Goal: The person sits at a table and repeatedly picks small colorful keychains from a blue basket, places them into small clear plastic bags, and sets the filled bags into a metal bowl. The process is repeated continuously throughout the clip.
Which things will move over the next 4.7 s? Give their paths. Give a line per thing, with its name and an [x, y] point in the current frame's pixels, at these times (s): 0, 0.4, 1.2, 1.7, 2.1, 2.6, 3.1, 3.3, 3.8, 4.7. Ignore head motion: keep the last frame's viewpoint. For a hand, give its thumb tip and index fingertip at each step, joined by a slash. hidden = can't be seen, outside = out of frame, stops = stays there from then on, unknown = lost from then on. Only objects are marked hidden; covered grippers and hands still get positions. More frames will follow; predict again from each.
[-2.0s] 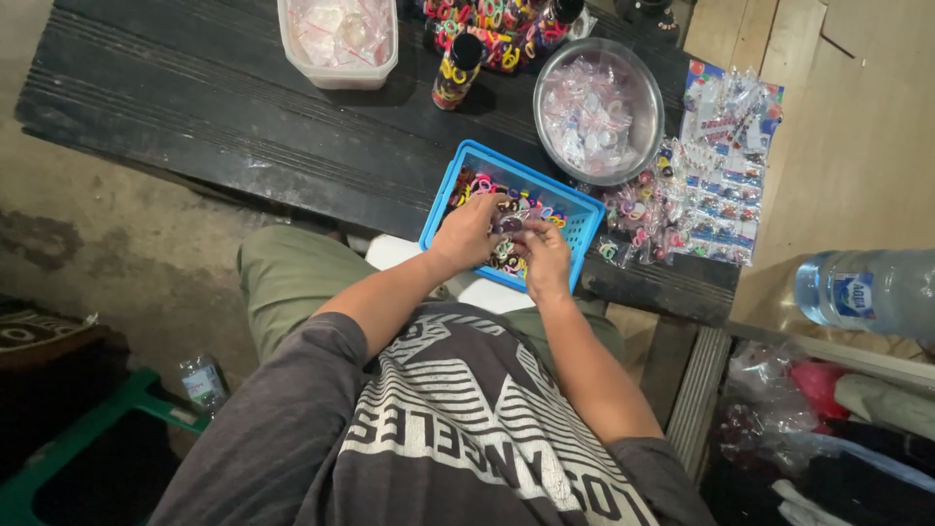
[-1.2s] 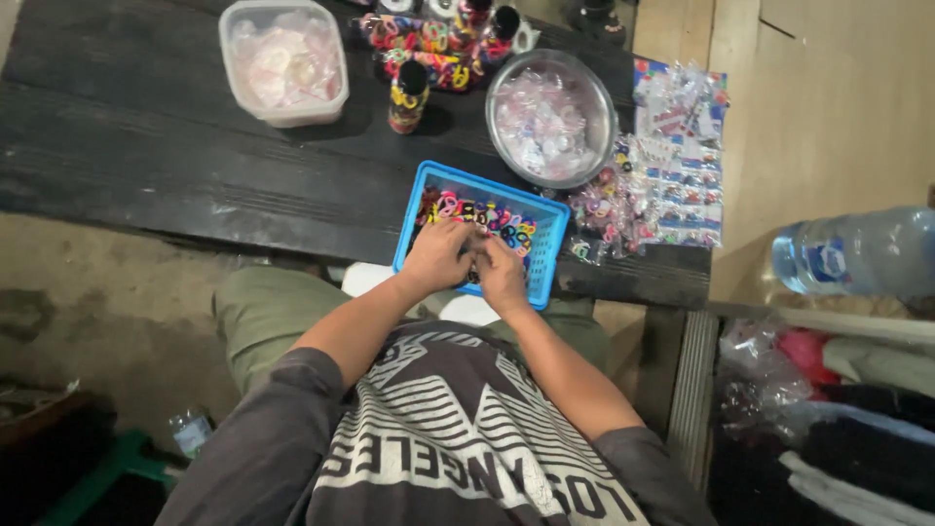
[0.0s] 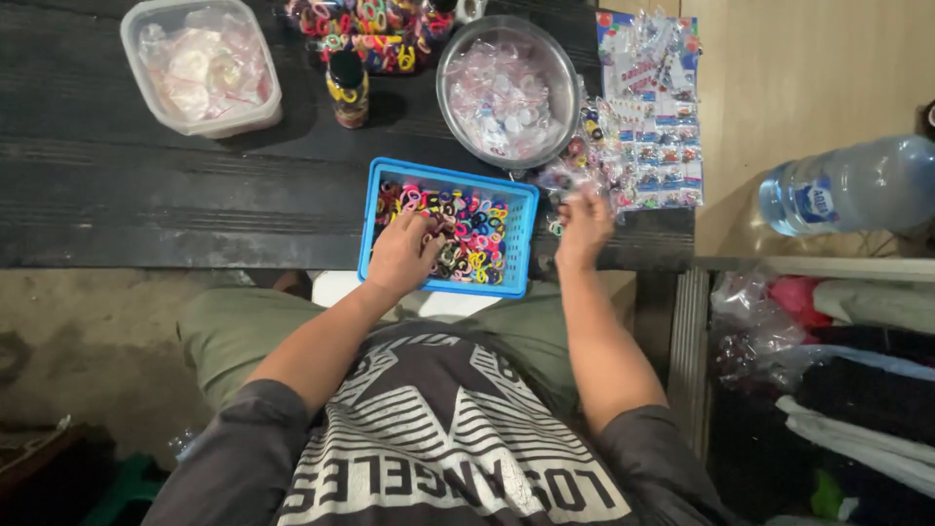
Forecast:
small clear bag of hair ties: [567, 181] [586, 200] hidden hidden hidden hidden hidden hidden hidden hidden
small clear plastic bag: hidden hidden hidden hidden hidden hidden hidden hidden [535, 127] [514, 179]
left hand: [439, 239]/[433, 225] [444, 239]/[437, 228] [439, 245]/[436, 237] [439, 240]/[432, 233] [439, 251]/[433, 243] [438, 240]/[430, 235] [438, 262]/[429, 255] [437, 272]/[427, 266] [432, 280]/[426, 272] [436, 243]/[386, 200]
right hand: [573, 199]/[578, 191] [588, 207]/[587, 205] [497, 146]/[503, 148] [501, 144]/[506, 136] [502, 149]/[510, 146] [483, 148]/[493, 121] [487, 108]/[503, 57] [486, 145]/[489, 122] [534, 126]/[535, 115] [537, 180]/[536, 172]

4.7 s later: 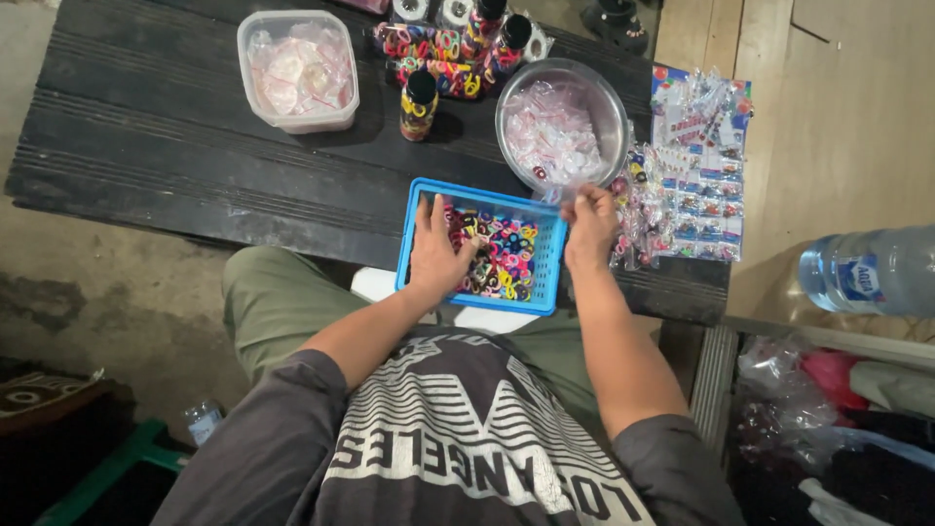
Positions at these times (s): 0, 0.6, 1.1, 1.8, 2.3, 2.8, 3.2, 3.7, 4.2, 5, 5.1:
small clear plastic bag: [560, 194] [492, 242] [479, 252] [476, 253] [481, 250] [481, 253] [485, 246] [479, 246] [470, 255] [475, 248] [477, 248]
left hand: [476, 243]/[437, 196] [489, 260]/[477, 212] [471, 241]/[463, 244] [475, 241]/[461, 246] [478, 237]/[464, 245] [482, 249]/[485, 234] [479, 244]/[482, 239] [479, 247]/[476, 242] [466, 238]/[463, 241] [475, 252]/[478, 227] [472, 260]/[473, 228]
right hand: [581, 198]/[582, 190] [511, 239]/[514, 231] [492, 243]/[493, 239] [488, 242]/[486, 242] [497, 238]/[492, 247] [486, 241]/[483, 248] [486, 248]/[488, 248] [485, 245]/[483, 247] [473, 253]/[473, 258] stops

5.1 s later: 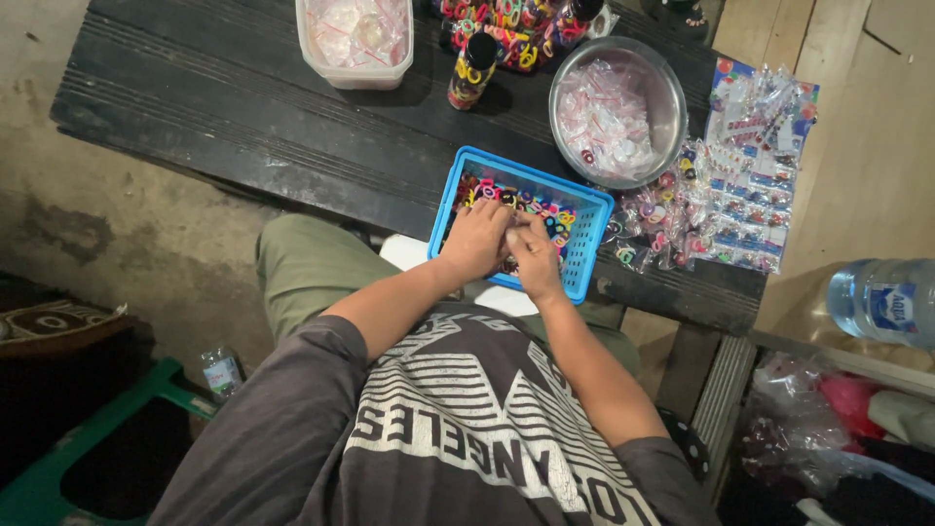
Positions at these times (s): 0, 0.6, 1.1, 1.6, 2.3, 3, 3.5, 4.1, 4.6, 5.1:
left hand: [505, 245]/[511, 213] [505, 250]/[501, 237] [510, 253]/[505, 240] [510, 261]/[503, 239] [510, 247]/[504, 229] [502, 228]/[499, 222] stops
right hand: [507, 235]/[503, 246] [515, 232]/[504, 233] [506, 251]/[497, 245] [508, 244]/[501, 244] [524, 225]/[511, 226] [534, 234]/[530, 221] [528, 235]/[530, 222] [493, 243]/[491, 239] [503, 242]/[502, 233] [528, 233]/[523, 218]

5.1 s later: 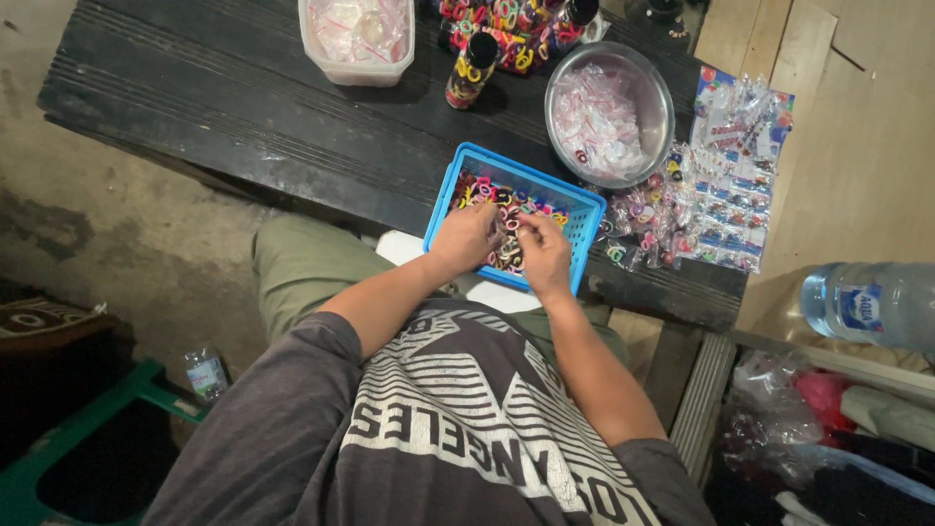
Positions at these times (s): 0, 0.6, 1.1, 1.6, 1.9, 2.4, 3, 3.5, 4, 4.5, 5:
right hand: [522, 232]/[518, 218] [492, 256]/[493, 241] [520, 237]/[525, 236] [529, 237]/[533, 228] [514, 246]/[517, 224] [525, 236]/[526, 239] [503, 240]/[503, 232] [497, 251]/[489, 242] [500, 253]/[489, 234] [528, 230]/[524, 215] [520, 229]/[518, 224]

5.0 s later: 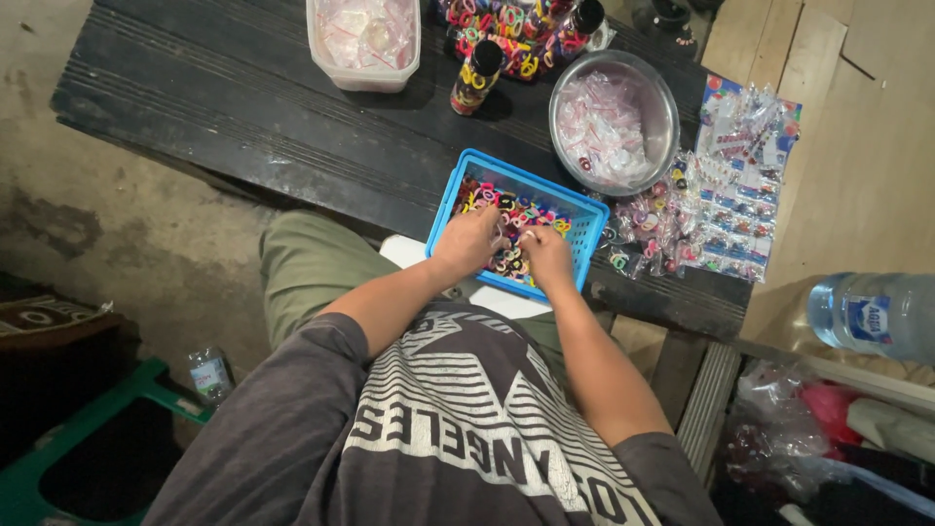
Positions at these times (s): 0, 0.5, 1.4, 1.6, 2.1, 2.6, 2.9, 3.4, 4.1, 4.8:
white hair tie: [529, 235] [509, 231] hidden hidden hidden hidden hidden hidden hidden hidden
left hand: [505, 243]/[493, 227] [503, 241]/[494, 226] [501, 248]/[508, 221] [498, 241]/[505, 219] [496, 234]/[505, 205] [504, 253]/[510, 225] [506, 260]/[507, 233] [505, 247]/[496, 231] [509, 243]/[496, 224] [507, 245]/[493, 224]
right hand: [521, 235]/[520, 230] [509, 235]/[512, 223] [507, 236]/[503, 237] [531, 224]/[524, 223] [528, 228]/[530, 220] [513, 237]/[506, 235] [501, 232]/[496, 240] [509, 232]/[500, 232] [534, 244]/[532, 228] [530, 234]/[527, 228]

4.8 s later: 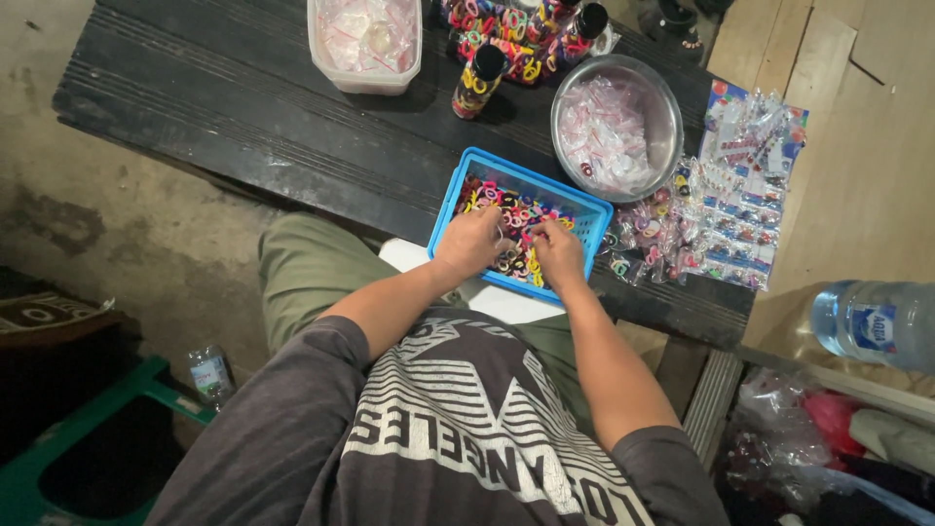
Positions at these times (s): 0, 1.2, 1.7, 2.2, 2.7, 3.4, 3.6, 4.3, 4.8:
small clear plastic bag: [504, 235] [504, 238] [514, 228] [505, 249] [508, 253] [662, 226] [643, 243] hidden hidden
left hand: [512, 248]/[498, 228] [510, 242]/[502, 228] [496, 237]/[511, 202] [509, 240]/[504, 232] [510, 235]/[501, 235] [520, 236]/[515, 223] [521, 235]/[517, 224] [513, 236]/[513, 226] [513, 241]/[509, 233]
right hand: [535, 238]/[532, 232] [499, 245]/[496, 242] [528, 238]/[528, 232] [508, 252]/[505, 244] [511, 248]/[513, 242] [669, 238]/[675, 235] [646, 243]/[647, 239] [593, 168]/[600, 167] [589, 169]/[603, 164]

